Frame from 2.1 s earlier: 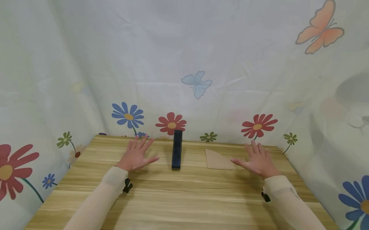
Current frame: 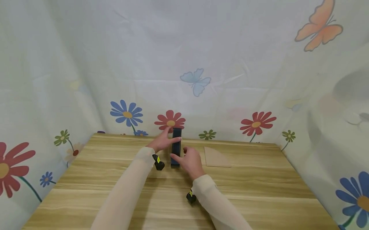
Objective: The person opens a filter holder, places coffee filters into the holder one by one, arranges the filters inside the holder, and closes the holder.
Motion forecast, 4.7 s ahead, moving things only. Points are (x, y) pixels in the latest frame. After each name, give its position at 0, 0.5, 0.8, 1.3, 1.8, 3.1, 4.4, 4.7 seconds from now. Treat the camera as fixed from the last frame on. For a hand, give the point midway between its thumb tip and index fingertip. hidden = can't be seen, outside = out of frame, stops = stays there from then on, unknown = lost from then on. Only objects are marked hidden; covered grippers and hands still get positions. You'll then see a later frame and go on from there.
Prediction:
black filter holder with clear lid: (176, 148) (176, 147) (176, 146) (175, 147) (175, 147) (186, 150) (188, 170) (187, 172)
left hand: (180, 132) (183, 136) (184, 138) (184, 138) (183, 136) (185, 143) (186, 168) (186, 170)
right hand: (179, 152) (176, 150) (176, 151) (176, 153) (176, 153) (192, 155) (195, 175) (194, 176)

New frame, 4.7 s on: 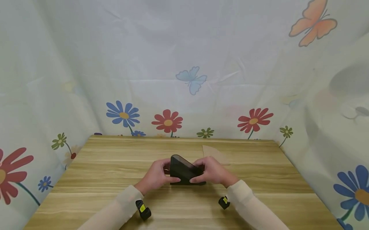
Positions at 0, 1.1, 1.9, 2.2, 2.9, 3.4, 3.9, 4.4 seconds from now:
right hand: (192, 175) (191, 178) (177, 159) (171, 162) (176, 161) (190, 156) (205, 155) (216, 156)

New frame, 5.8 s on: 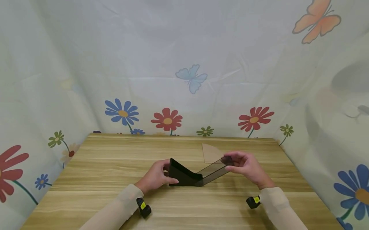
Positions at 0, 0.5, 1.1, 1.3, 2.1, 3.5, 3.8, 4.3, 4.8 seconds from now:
right hand: (227, 161) (229, 156) (222, 147) (219, 148) (214, 150) (215, 154) (215, 153) (215, 150) (215, 150)

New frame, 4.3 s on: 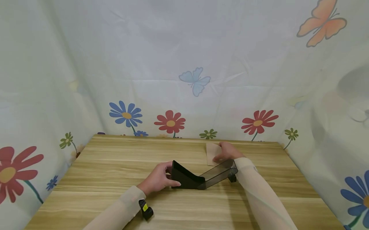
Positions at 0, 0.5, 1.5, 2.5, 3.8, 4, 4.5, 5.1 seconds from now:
stack of brown paper coffee filters: (213, 154) (213, 154) (216, 148) (215, 147) (222, 149) (218, 153) (215, 154) (214, 154)
right hand: (218, 153) (218, 153) (219, 147) (217, 145) (224, 146) (221, 152) (222, 155) (219, 155)

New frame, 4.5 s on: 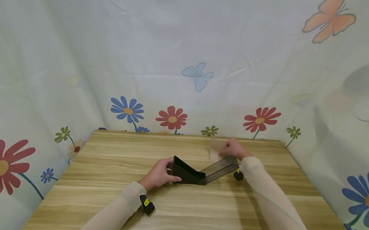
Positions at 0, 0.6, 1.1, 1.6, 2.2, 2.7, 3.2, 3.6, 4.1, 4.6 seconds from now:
brown paper coffee filter: hidden hidden hidden hidden hidden hidden (215, 151) (216, 150) (219, 148) (221, 143)
right hand: (223, 153) (221, 152) (222, 153) (222, 149) (223, 153) (223, 152) (222, 151) (223, 150) (223, 147) (225, 141)

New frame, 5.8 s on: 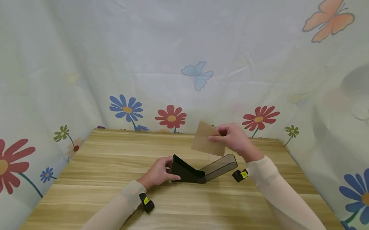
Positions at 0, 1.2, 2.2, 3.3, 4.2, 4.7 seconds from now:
brown paper coffee filter: (208, 141) (194, 161) (189, 165) (185, 166) (186, 167) (190, 169)
right hand: (213, 139) (197, 157) (192, 164) (191, 170) (192, 172) (197, 158)

